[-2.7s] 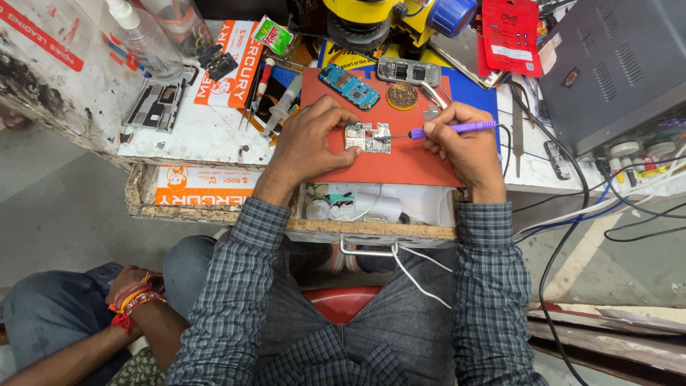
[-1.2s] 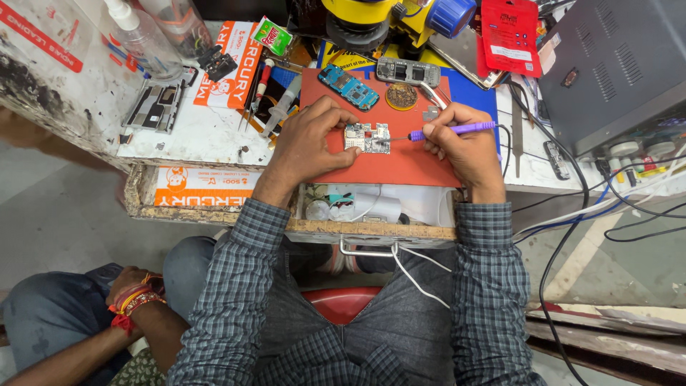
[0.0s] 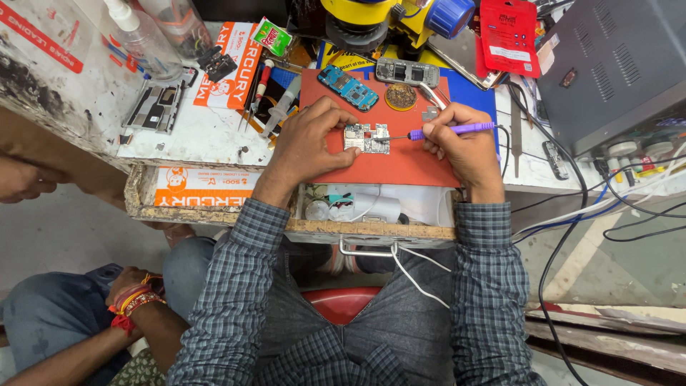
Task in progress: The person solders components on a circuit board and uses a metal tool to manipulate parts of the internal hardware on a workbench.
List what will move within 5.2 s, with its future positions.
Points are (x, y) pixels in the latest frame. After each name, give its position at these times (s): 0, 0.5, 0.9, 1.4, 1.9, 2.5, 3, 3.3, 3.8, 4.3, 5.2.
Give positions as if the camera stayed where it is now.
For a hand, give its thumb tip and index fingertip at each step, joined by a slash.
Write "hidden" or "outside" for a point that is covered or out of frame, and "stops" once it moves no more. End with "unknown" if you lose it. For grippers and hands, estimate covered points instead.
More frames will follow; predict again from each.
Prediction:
purple soldering iron: (447, 130) (450, 130) (449, 131) (451, 131) (453, 130) (453, 129) (450, 129) (451, 130) (450, 130) (483, 115) outside
right hand: (429, 127)/(433, 132) (432, 125)/(437, 131) (432, 126)/(436, 132) (432, 126)/(436, 132) (434, 125)/(439, 132) (433, 124)/(438, 132) (433, 125)/(437, 132) (433, 124)/(438, 132) (432, 124)/(437, 130) (476, 109)/(477, 103) outside

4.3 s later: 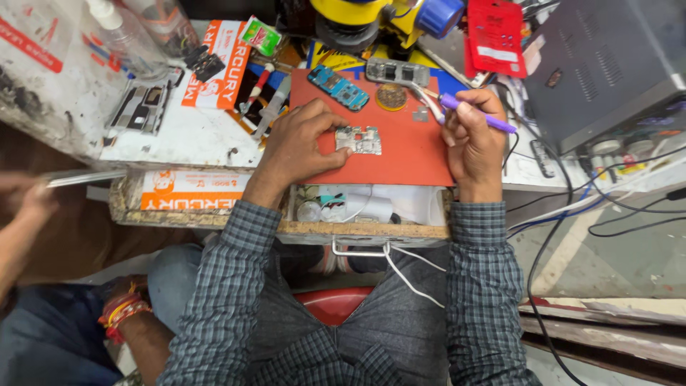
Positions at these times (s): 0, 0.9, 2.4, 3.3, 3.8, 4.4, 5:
purple soldering iron: (472, 112) outside outside hidden hidden hidden hidden
silver phone circuit board: (358, 140) (356, 143) (359, 144) (361, 139) (375, 129) (357, 138) (361, 138)
right hand: (465, 106)/(465, 100) outside outside (352, 192)/(357, 177) (261, 126)/(254, 118) (244, 168)/(225, 165) (280, 186)/(259, 175)

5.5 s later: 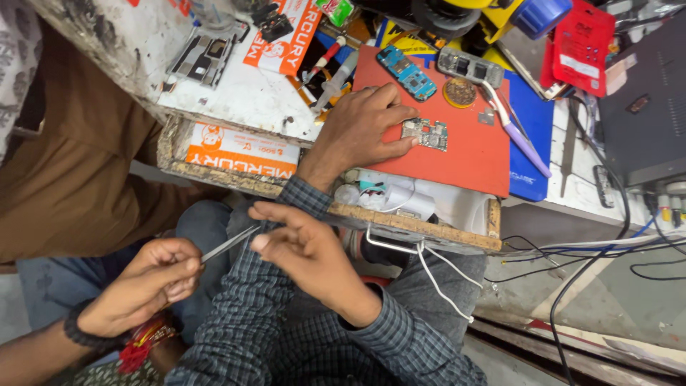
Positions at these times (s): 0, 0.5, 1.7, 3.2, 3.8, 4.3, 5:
metal tweezers: (223, 248) (273, 239) (525, 137) (495, 129) (495, 129) (495, 127) (501, 125)
left hand: (195, 263)/(192, 272) (318, 192)/(318, 175) (417, 153)/(418, 122) stops
right hand: (262, 241)/(257, 206) (306, 238)/(297, 224) (484, 135)/(481, 131) (452, 139)/(454, 143) (453, 136)/(454, 140) (452, 136)/(455, 142) (457, 132)/(458, 141)

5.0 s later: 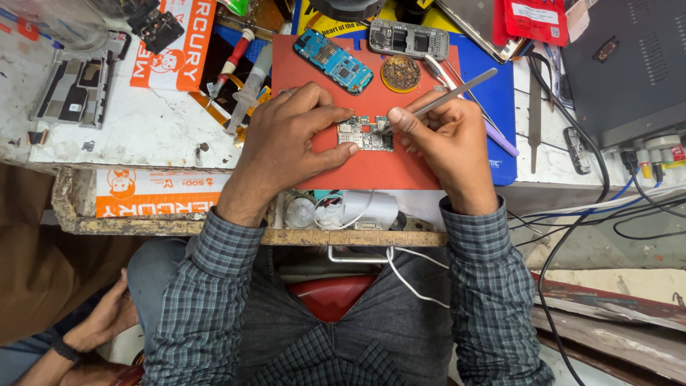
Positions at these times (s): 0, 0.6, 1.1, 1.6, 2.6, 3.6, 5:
metal tweezers: (442, 100) (433, 104) (440, 100) (434, 104) (430, 104) (440, 102) (462, 73)
right hand: (395, 115)/(399, 124) (388, 120)/(392, 121) (394, 116)/(398, 125) (390, 124)/(396, 129) (389, 122)/(393, 126) (394, 120)/(398, 125) (423, 90)/(433, 85)

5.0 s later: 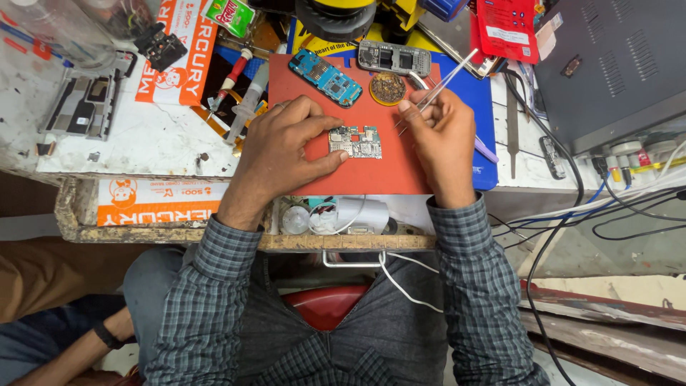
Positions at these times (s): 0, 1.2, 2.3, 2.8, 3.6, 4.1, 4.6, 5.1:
metal tweezers: (437, 90) (432, 124) (421, 123) stops
right hand: (404, 105)/(413, 101) (399, 138)/(405, 123) (390, 134)/(398, 125) stops

